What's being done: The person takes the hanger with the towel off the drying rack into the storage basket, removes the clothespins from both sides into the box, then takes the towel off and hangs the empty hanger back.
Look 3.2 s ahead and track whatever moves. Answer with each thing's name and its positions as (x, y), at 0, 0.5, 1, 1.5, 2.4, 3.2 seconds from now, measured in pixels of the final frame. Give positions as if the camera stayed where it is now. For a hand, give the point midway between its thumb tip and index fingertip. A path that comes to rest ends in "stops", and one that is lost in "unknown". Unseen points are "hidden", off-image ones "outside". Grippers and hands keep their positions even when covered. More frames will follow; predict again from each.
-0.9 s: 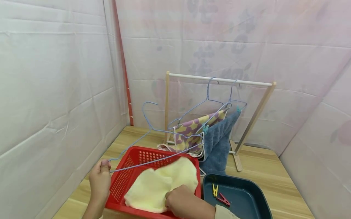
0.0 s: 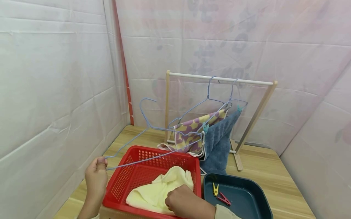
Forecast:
blue wire hanger: (152, 137) (148, 130) (139, 121) (140, 111) (155, 107) (163, 107)
left hand: (106, 163) (100, 158) (94, 152) (100, 142) (116, 127) (125, 123)
right hand: (171, 217) (170, 216) (171, 217) (173, 217) (208, 145) (265, 78)

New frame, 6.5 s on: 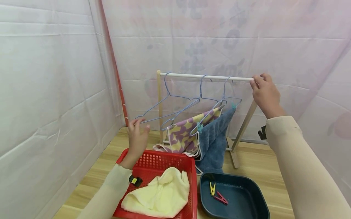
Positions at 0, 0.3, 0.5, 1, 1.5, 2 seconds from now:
left hand: (151, 123) (162, 122) (167, 122) (171, 124) stops

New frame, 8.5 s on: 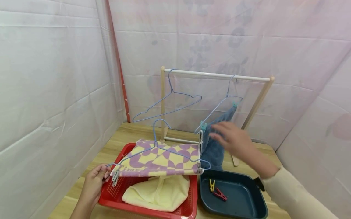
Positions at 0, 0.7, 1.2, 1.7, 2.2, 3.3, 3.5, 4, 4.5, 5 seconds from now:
gray clothespin: (200, 169) (200, 169) (200, 171) (201, 173) (202, 172) (206, 168) (210, 168) (219, 168) (224, 170) (230, 174)
right hand: (217, 132) (202, 171) (204, 175) (206, 175) (207, 173) (215, 168) (217, 168) (225, 170) (227, 171) (234, 176)

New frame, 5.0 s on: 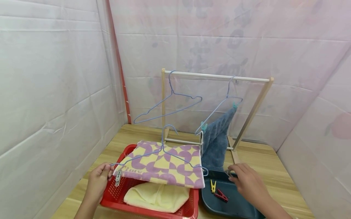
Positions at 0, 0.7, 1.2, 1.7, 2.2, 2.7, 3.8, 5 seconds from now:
gray clothespin: (231, 174) (231, 182) (230, 188) (230, 193) (231, 193) stops
right hand: (235, 176) (237, 186) (238, 193) (238, 195) (234, 193) (230, 183) (196, 181) (154, 190)

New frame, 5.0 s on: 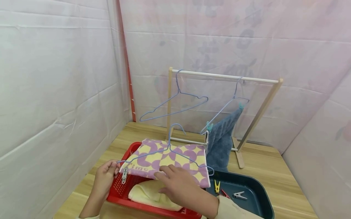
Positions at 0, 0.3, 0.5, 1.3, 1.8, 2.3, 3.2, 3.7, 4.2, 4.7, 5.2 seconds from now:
gray clothespin: (124, 176) (124, 176) (124, 177) (126, 171) (126, 171) (127, 171) (128, 172) (129, 174) (135, 173) (154, 168) (171, 165)
right hand: (160, 188) (154, 186) (149, 185) (129, 184) (128, 184) (130, 185) (130, 186) (130, 187) (136, 187) (158, 177) (174, 170)

